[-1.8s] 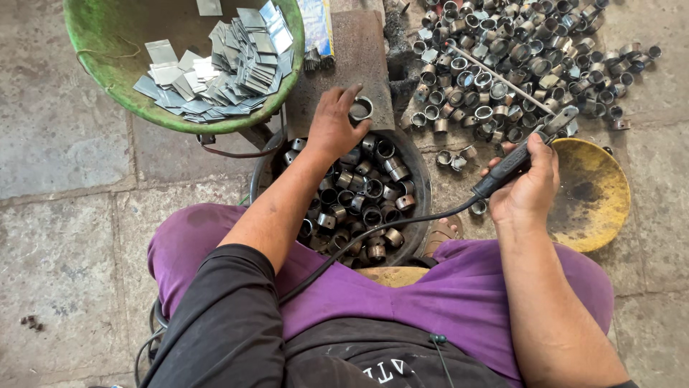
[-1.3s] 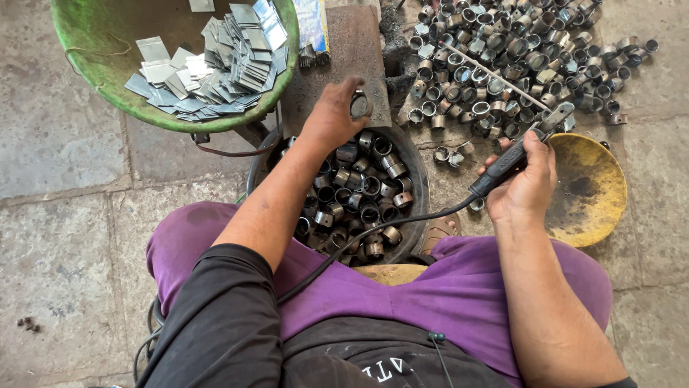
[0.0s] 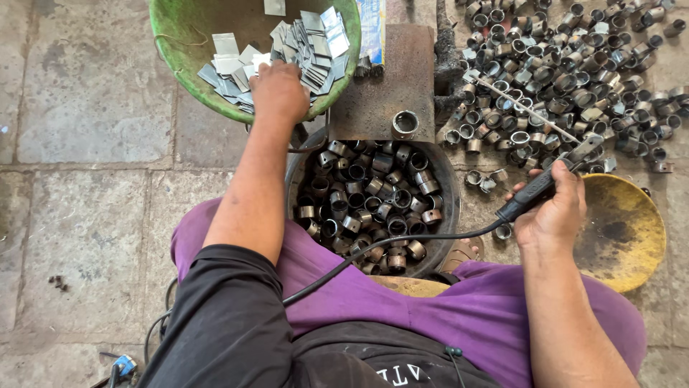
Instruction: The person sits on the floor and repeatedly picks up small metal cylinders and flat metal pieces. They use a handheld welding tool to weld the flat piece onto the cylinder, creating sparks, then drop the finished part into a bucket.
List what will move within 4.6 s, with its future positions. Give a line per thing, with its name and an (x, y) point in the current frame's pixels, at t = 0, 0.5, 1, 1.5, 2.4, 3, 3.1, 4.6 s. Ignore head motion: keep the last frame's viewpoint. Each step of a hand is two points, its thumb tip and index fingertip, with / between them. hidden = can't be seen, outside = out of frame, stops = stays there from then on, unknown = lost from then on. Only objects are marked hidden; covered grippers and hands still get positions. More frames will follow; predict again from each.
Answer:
welding electrode holder with rod: (550, 179) (546, 176) (548, 178) (546, 179) (543, 176) (539, 179) (537, 179) (479, 178)
small square metal plate: hidden hidden hidden hidden (251, 29) (396, 119) (392, 119) hidden
left hand: (301, 89)/(294, 76) (311, 85)/(299, 76) (263, 59)/(264, 57) (269, 81)/(262, 71) (265, 47)/(247, 34) (389, 132)/(386, 112) (386, 134)/(382, 115) (388, 136)/(387, 119)
right hand: (559, 166)/(558, 166) (555, 166)/(553, 166) (557, 166)/(555, 165) (555, 167)/(552, 167) (553, 165)/(549, 166) (546, 166)/(544, 165) (545, 166)/(544, 164) (449, 197)/(486, 164)

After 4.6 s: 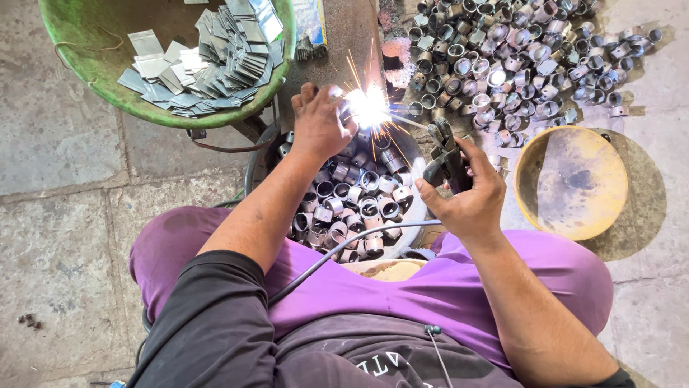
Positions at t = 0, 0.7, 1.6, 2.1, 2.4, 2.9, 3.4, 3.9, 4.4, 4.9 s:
welding electrode holder with rod: (447, 156) (455, 150) (428, 162) (490, 149) (527, 141) (513, 144) (554, 141) (564, 142) (558, 141) (552, 140)
short hollow metal cylinder: hidden hidden hidden hidden hidden hidden hidden hidden (383, 130) (356, 102)
left hand: (354, 121)/(351, 104) (358, 120)/(347, 110) (323, 65)/(317, 45) (313, 75)/(315, 42) (347, 84)/(341, 42) (351, 119)/(364, 73) (411, 142)/(422, 103) (346, 188)/(341, 179) (383, 143)/(383, 124) (352, 100)/(350, 90)
right hand: (418, 180)/(452, 140) (427, 171)/(466, 134) (405, 179)/(436, 141) (408, 182)/(430, 143) (564, 131)/(529, 125) (542, 125)/(513, 131) (602, 130)/(556, 131) (611, 132)/(564, 131) (598, 131)/(557, 135) (591, 128)/(551, 133)

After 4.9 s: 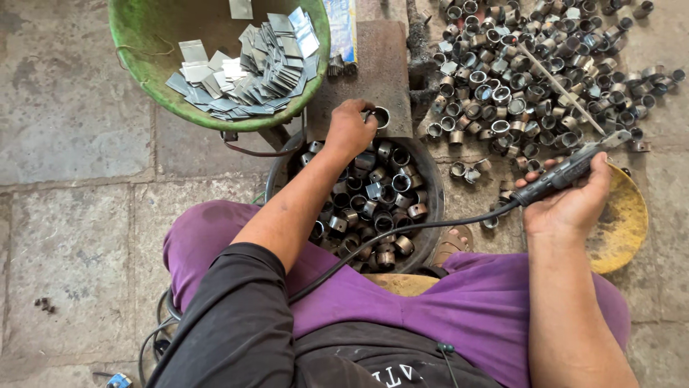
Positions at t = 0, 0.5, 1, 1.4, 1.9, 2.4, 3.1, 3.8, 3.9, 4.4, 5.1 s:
welding electrode holder with rod: (568, 169) (570, 170) (566, 173) (565, 173) (533, 169) (508, 183) (493, 175) (476, 174) (474, 174) (470, 174) (483, 173)
small square metal plate: hidden hidden hidden (284, 76) (378, 116) (390, 116) stops
left hand: (373, 116)/(372, 107) (295, 44)/(288, 13) (290, 51)/(287, 42) (280, 91)/(277, 76) (374, 133)/(361, 117) (388, 132)/(381, 116) (382, 133)/(376, 120) (385, 131)/(377, 117) (384, 131)/(377, 119) stops
right hand: (608, 160)/(567, 162) (604, 161)/(571, 160) (600, 161)/(569, 161) (598, 161)/(564, 163) (521, 159)/(531, 155) (486, 181)/(502, 176) (461, 185)/(498, 162) (444, 191)/(481, 160) (443, 191)/(480, 159) (439, 192)/(476, 158) (451, 184)/(489, 156)

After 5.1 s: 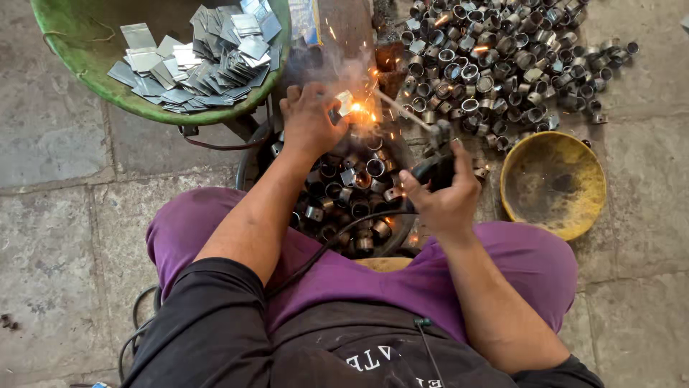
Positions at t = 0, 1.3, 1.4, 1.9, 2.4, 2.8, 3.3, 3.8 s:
welding electrode holder with rod: (436, 160) (398, 171) (399, 170) (495, 165) (509, 163) (533, 167) (527, 165) (518, 165)
short hollow metal cylinder: hidden hidden hidden hidden hidden (368, 173) (385, 158) (364, 114)
left hand: (344, 123)/(333, 112) (305, 75)/(297, 60) (286, 82)/(293, 50) (344, 131)/(350, 80) (346, 198)/(364, 172) (354, 198)/(359, 192) (375, 171)/(377, 152) (359, 115)/(355, 103)
right hand: (405, 173)/(441, 142) (372, 187)/(407, 151) (373, 188)/(405, 151) (520, 147)/(497, 151) (540, 148)/(513, 148) (571, 154)/(545, 151) (564, 151)/(539, 150) (548, 147)/(523, 151)

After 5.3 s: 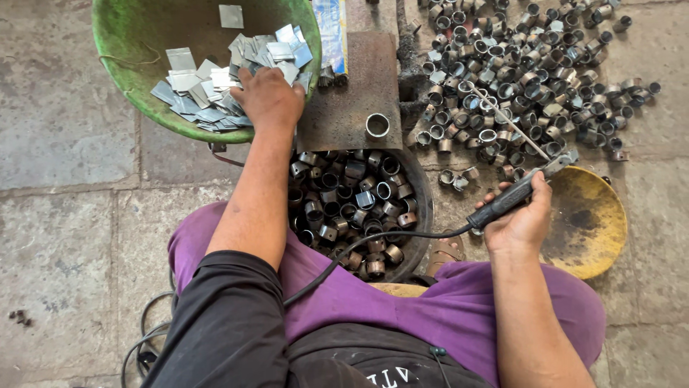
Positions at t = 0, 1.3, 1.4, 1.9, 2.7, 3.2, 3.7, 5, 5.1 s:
welding electrode holder with rod: (520, 191) (509, 193) (511, 193) (506, 192) (469, 189) (463, 185) (450, 185) (454, 181) (463, 182)
small square metal plate: hidden (279, 64) (276, 56) (371, 125) (371, 121) stops
left hand: (297, 88)/(279, 84) (285, 74)/(267, 64) (282, 66)/(264, 53) (369, 137)/(362, 119) (369, 137)/(362, 114) (369, 136)/(361, 108) (370, 134)/(363, 123) (365, 134)/(361, 121) (368, 137)/(363, 128)
right hand: (543, 175)/(523, 178) (530, 177)/(515, 176) (532, 176)/(516, 177) (521, 177)/(511, 175) (448, 191)/(479, 171) (435, 193)/(467, 173) (420, 199)/(456, 174) (423, 192)/(457, 168) (430, 189)/(467, 168)

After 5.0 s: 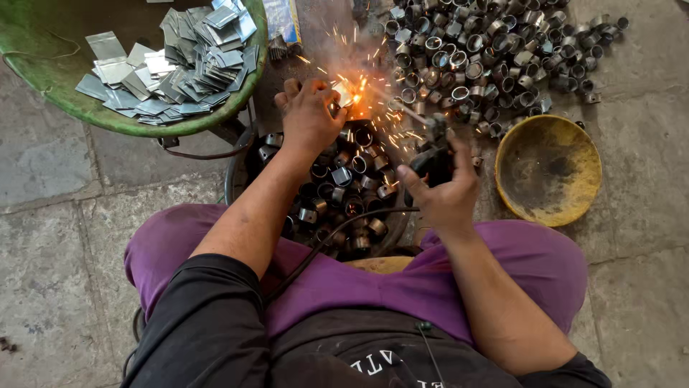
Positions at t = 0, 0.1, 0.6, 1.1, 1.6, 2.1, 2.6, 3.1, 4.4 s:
welding electrode holder with rod: (433, 153) (442, 154) (418, 161) (399, 164) (398, 164) (432, 156) (425, 163) (453, 155) (542, 151)
left hand: (337, 112)/(332, 99) (341, 115)/(335, 106) (334, 98)/(331, 84) (307, 66)/(303, 53) (308, 63)/(302, 52) (303, 60)/(296, 44) (307, 65)/(300, 49) (329, 86)/(324, 49) (377, 181)/(369, 169)
right hand: (401, 168)/(435, 139) (408, 164)/(445, 137) (390, 180)/(426, 145) (373, 189)/(406, 145) (371, 187)/(406, 146) (403, 169)/(438, 137) (398, 170)/(433, 141) (439, 155)/(465, 136) (572, 138)/(542, 134)

